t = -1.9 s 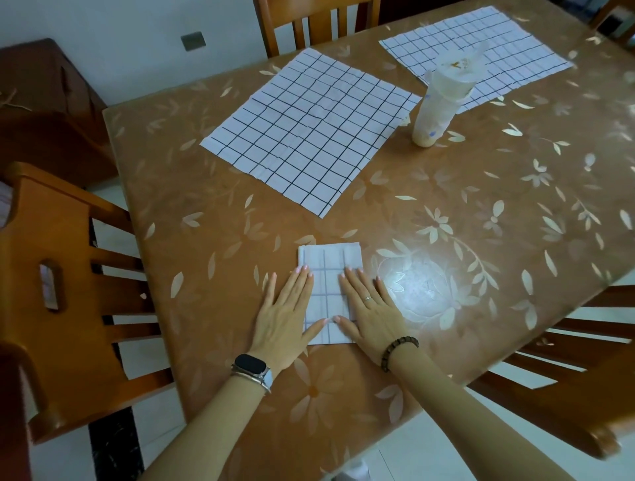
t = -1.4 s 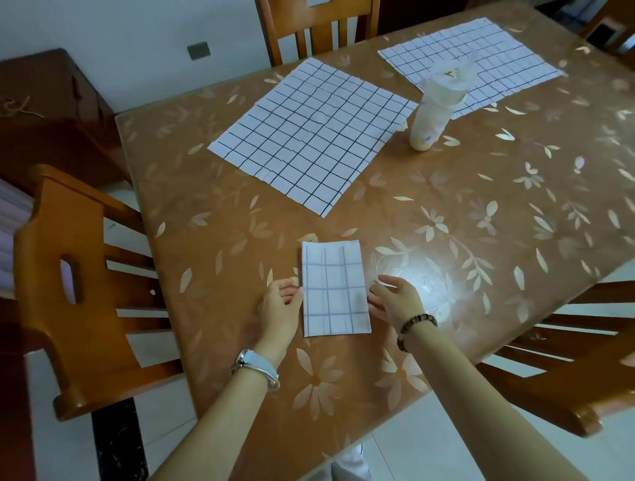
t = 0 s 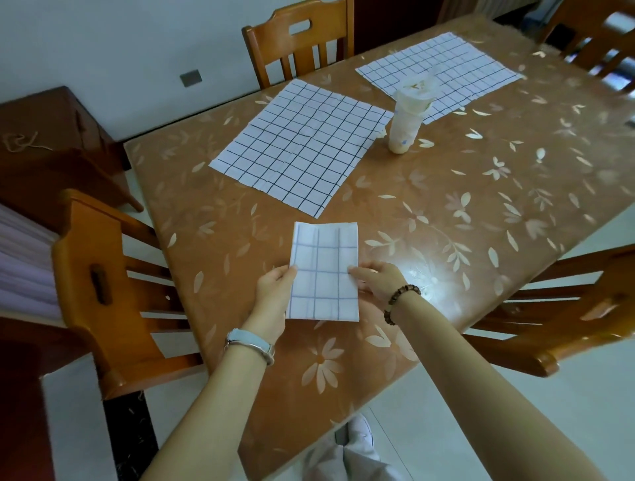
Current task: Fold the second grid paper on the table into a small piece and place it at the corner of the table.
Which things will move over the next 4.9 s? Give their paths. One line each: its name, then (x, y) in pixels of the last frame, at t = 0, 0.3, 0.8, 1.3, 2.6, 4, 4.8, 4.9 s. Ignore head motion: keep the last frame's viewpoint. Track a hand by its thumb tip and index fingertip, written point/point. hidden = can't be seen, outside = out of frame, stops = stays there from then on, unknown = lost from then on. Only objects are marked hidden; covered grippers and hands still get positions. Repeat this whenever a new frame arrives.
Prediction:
small folded grid paper: (323, 271) (355, 258) (477, 259) outside outside outside outside outside
left hand: (295, 266)/(301, 268) (327, 247)/(332, 256) (437, 241)/(447, 248) outside outside outside outside outside
right hand: (347, 271)/(353, 270) (383, 260)/(386, 259) (513, 270)/(511, 264) outside outside outside outside outside

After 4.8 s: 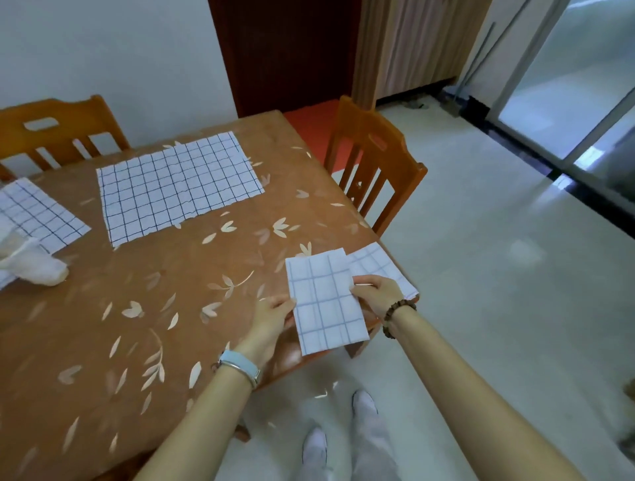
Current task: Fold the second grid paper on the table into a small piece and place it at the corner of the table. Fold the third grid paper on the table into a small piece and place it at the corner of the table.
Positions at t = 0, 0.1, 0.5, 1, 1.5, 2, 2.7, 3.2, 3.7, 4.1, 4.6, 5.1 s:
left hand: (295, 303)/(301, 305) (296, 303)/(301, 305) (308, 302)/(312, 301) (310, 310)/(317, 300) (298, 301)/(310, 302) (254, 277)/(265, 276) (75, 394)/(109, 360) outside unknown
right hand: (356, 289)/(355, 283) (351, 286)/(349, 280) (355, 284)/(352, 279) (362, 292)/(357, 286) (358, 283)/(355, 282) (342, 233)/(330, 245) (250, 244)/(226, 263) (79, 369)/(43, 404) outside outside outside unknown

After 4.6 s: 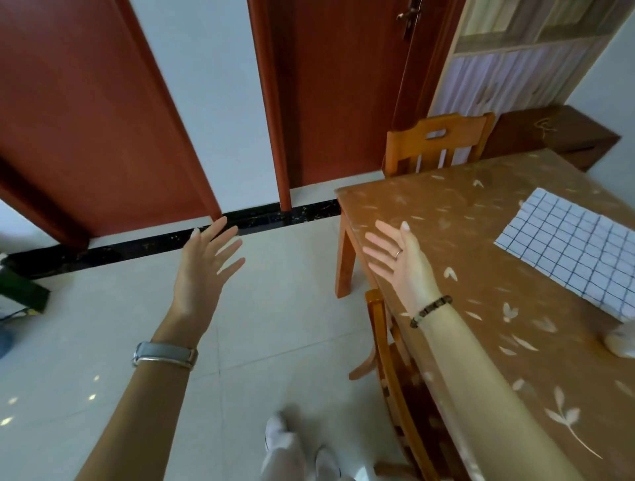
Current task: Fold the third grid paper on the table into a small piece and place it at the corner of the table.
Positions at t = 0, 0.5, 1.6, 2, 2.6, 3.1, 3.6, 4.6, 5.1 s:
left hand: (201, 232)/(227, 221) (174, 155)/(200, 156) (232, 61)/(248, 69) (258, 40)/(272, 49) (309, 24)/(322, 36) (356, 20)/(368, 33) (412, 18)/(422, 29) (535, 30)/(543, 43) (561, 30)/(566, 44)
right hand: (402, 223)/(374, 223) (339, 163)/(323, 166) (333, 80)/(321, 84) (348, 62)/(338, 68) (379, 55)/(373, 59) (405, 56)/(403, 60) (450, 54)/(446, 56) (538, 60)/(537, 65) (565, 62)/(564, 70)

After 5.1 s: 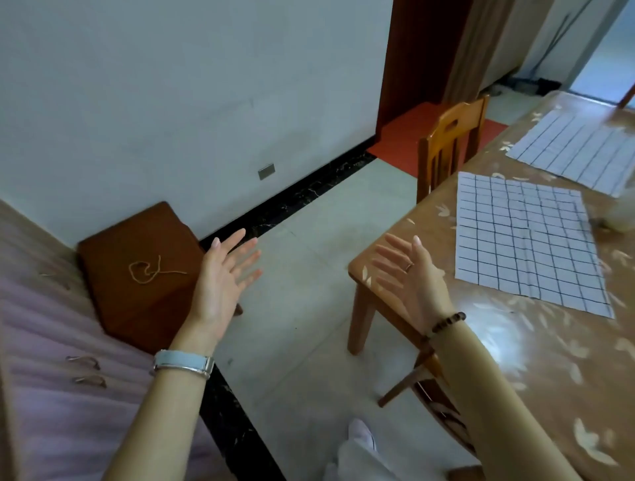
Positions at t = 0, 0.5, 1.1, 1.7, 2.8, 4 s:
left hand: (217, 238)/(245, 230) (189, 188)/(214, 188) (225, 129)/(246, 134) (288, 94)/(304, 101) (411, 103)/(424, 116) (526, 140)/(529, 152)
right hand: (411, 237)/(382, 239) (351, 193)/(330, 195) (344, 143)/(328, 145) (368, 130)/(358, 130) (467, 170)/(459, 167) (536, 210)/(530, 220)

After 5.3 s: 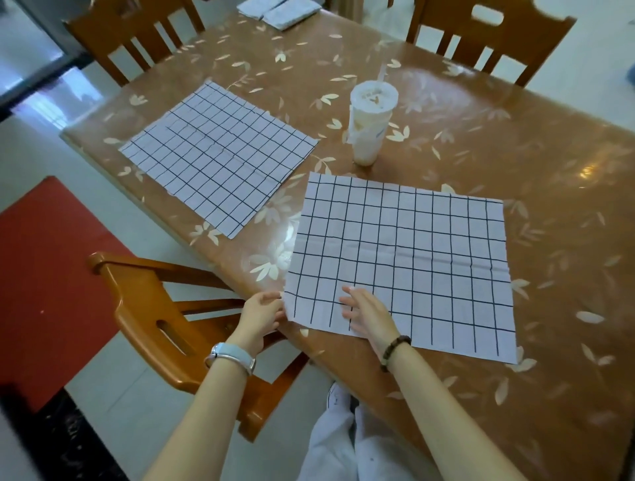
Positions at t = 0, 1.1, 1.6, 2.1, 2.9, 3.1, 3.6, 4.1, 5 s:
white grid paper sheet: (399, 260) (430, 280) (470, 303) (491, 311) (511, 308) (508, 308) (500, 306) (503, 304) (500, 311)
left hand: (281, 302)/(281, 295) (359, 253)/(354, 243) (404, 259)/(364, 232) (404, 265)/(398, 264) (457, 225)/(459, 234) (459, 225)/(462, 232) (455, 229)/(453, 232) (429, 247)/(422, 246) (420, 270)/(409, 267)
right hand: (350, 287)/(341, 289) (429, 292)/(419, 289) (558, 327)/(538, 319) (621, 357)/(595, 343) (632, 359)/(621, 361) (623, 351)/(623, 355) (618, 343)/(610, 345) (597, 367)/(614, 375) (600, 389)/(611, 386)

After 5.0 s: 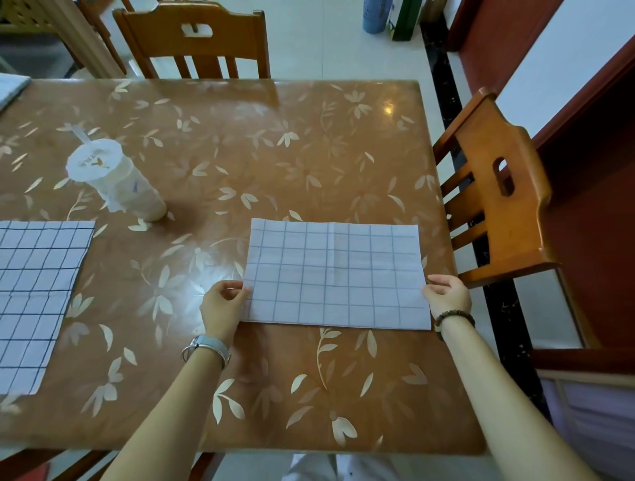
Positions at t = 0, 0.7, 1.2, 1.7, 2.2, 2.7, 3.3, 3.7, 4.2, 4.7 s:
white grid paper sheet: (335, 275) (335, 273) (335, 273) (331, 261) (327, 262) (317, 267) (315, 270) (310, 267) stops
left hand: (250, 286)/(243, 288) (285, 331)/(289, 314) (268, 320)/(277, 310) (249, 301)/(253, 300) (223, 258)/(220, 257) (218, 225)/(218, 225) (229, 231)/(226, 237) (232, 233)/(226, 243) (238, 250)/(233, 251) (240, 256)/(222, 275)
right hand: (426, 287)/(432, 278) (351, 320)/(344, 304) (357, 329)/(341, 308) (406, 305)/(400, 294) (423, 255)/(423, 251) (404, 217)/(404, 218) (386, 221)/(384, 221) (359, 234)/(360, 219) (306, 276)/(301, 247) (304, 260)/(301, 234)

